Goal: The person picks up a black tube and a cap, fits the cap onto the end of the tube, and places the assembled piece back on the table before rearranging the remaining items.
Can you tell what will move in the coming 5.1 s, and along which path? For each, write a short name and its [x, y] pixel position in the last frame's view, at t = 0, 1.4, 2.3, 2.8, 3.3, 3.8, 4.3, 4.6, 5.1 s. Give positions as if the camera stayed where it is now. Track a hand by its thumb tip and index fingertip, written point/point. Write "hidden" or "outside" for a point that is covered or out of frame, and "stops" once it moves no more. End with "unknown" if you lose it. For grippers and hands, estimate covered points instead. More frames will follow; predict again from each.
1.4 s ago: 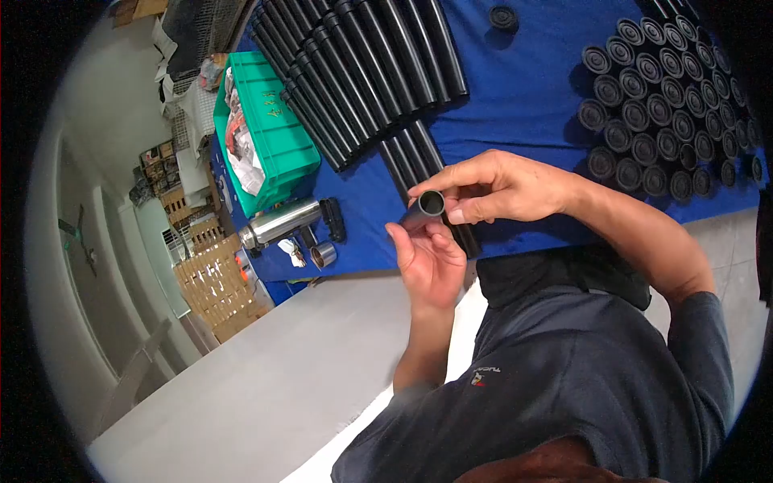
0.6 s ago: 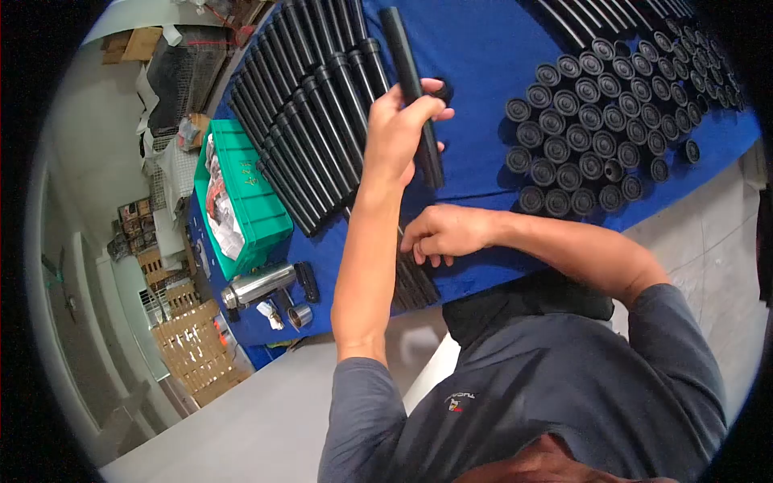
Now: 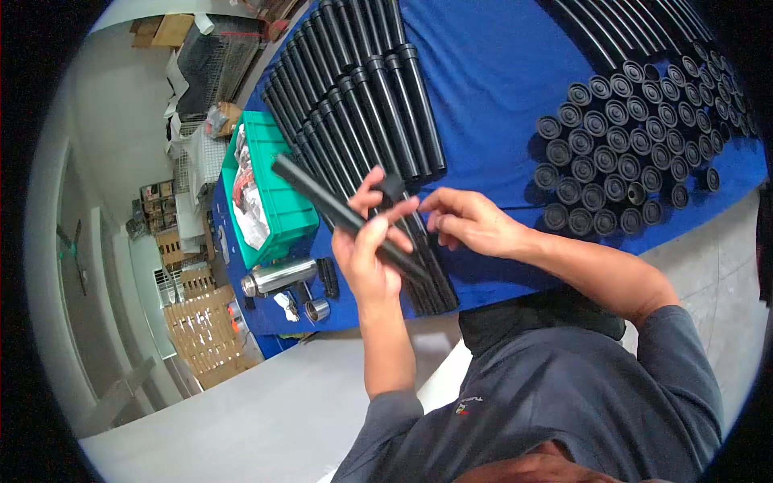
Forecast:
black tube: [350, 220] [369, 264] [358, 270] [362, 269] [371, 263] [378, 263] [373, 267] [375, 268] [382, 264]
black round cap: [390, 188] [425, 232] [427, 237] [427, 241] [439, 234] [441, 238] [439, 233] [443, 234] [441, 240]
left hand: [380, 217]/[381, 194] [342, 273]/[358, 261] [370, 266]/[350, 252] [377, 260]/[365, 250] [359, 272]/[351, 255] [370, 269]/[363, 256] [375, 269]/[362, 256] [377, 270]/[364, 256] [368, 270]/[367, 255]
right hand: [435, 224]/[424, 219] [431, 248]/[411, 229] [428, 252]/[417, 232] [429, 254]/[416, 231] [431, 256]/[424, 234] [432, 256]/[423, 232] [428, 258]/[421, 236] [429, 258]/[423, 237] [433, 266]/[421, 233]

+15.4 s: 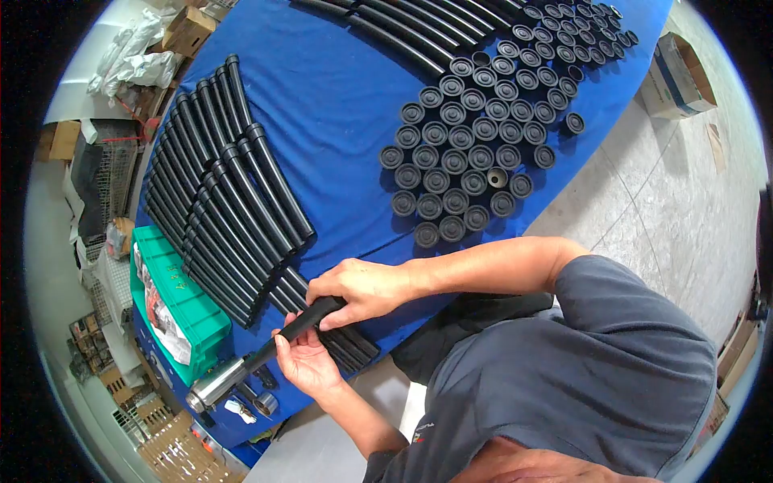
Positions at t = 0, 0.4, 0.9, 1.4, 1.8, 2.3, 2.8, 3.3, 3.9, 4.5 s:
black tube: [290, 332] [295, 330] [294, 331] [300, 329] [219, 165] [259, 80] [255, 90] [253, 85] stops
black round cap: [332, 303] [339, 294] [339, 289] [328, 290] [196, 87] [247, 42] [244, 53] stops
left hand: [274, 341]/[280, 328] [273, 344]/[270, 332] [284, 351]/[251, 342] [289, 352]/[272, 338] [214, 150]/[188, 126] [254, 68]/[246, 53] [250, 78]/[246, 64] [271, 51]/[259, 40] [354, 68]/[341, 70] [355, 68]/[340, 69]
right hand: [329, 326]/[319, 303] [324, 322]/[316, 303] [322, 317]/[316, 305] [323, 323]/[303, 295] [342, 328]/[340, 316] [356, 323]/[357, 315] [353, 320]/[356, 312] [355, 323]/[356, 315] [405, 364]/[403, 350] [552, 19]/outside

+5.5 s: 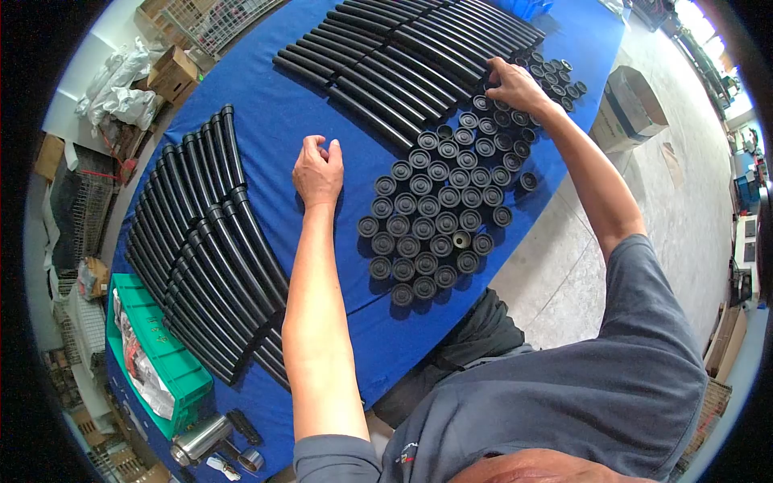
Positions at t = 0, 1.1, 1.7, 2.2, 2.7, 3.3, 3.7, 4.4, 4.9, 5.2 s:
bunch of three black tubes: [446, 47] [446, 47] [447, 45] [441, 49] [436, 53] [381, 60] [310, 237] [327, 362] [332, 340] [330, 344]
left hand: [335, 141]/[321, 141] [336, 141]/[321, 140] [335, 142]/[321, 141] [335, 142]/[321, 142] [333, 139]/[318, 139] [295, 167]/[295, 162] [374, 402]/[360, 405] [376, 370]/[338, 356] [365, 360]/[339, 334] [370, 359]/[341, 339]
right hand: [488, 89]/[489, 64] [489, 60]/[491, 58] [484, 54]/[493, 57] [486, 51]/[487, 51] [497, 40]/[497, 46] [467, 39]/[453, 34] [343, 136]/[325, 139] [305, 317]/[300, 314] [312, 286]/[297, 276] [331, 319]/[307, 294]

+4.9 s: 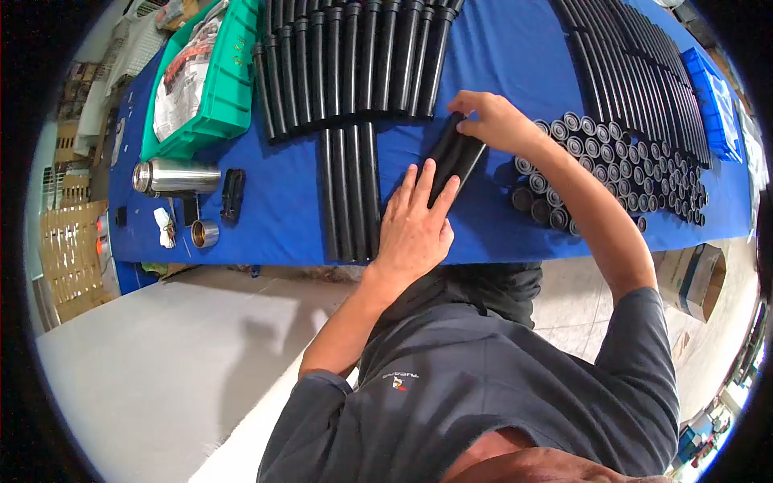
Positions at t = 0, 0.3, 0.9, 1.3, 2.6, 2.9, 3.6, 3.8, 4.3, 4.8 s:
bunch of three black tubes: [440, 176] [439, 178] [424, 197] [399, 199] [402, 188] stops
left hand: [441, 220]/[455, 177] [447, 223]/[448, 183] [434, 246]/[428, 207] [365, 205]/[353, 170] [293, 181]/[293, 175] [293, 181]/[295, 176] [298, 178]/[296, 174] stops
right hand: [463, 124]/[454, 106] [476, 156]/[480, 120] [441, 226]/[435, 189] [414, 278]/[403, 214] [466, 213]/[476, 153] [490, 186]/[506, 129] [676, 64]/[654, 67] [674, 60]/[655, 65] [669, 59]/[649, 62] [666, 59]/[651, 60]

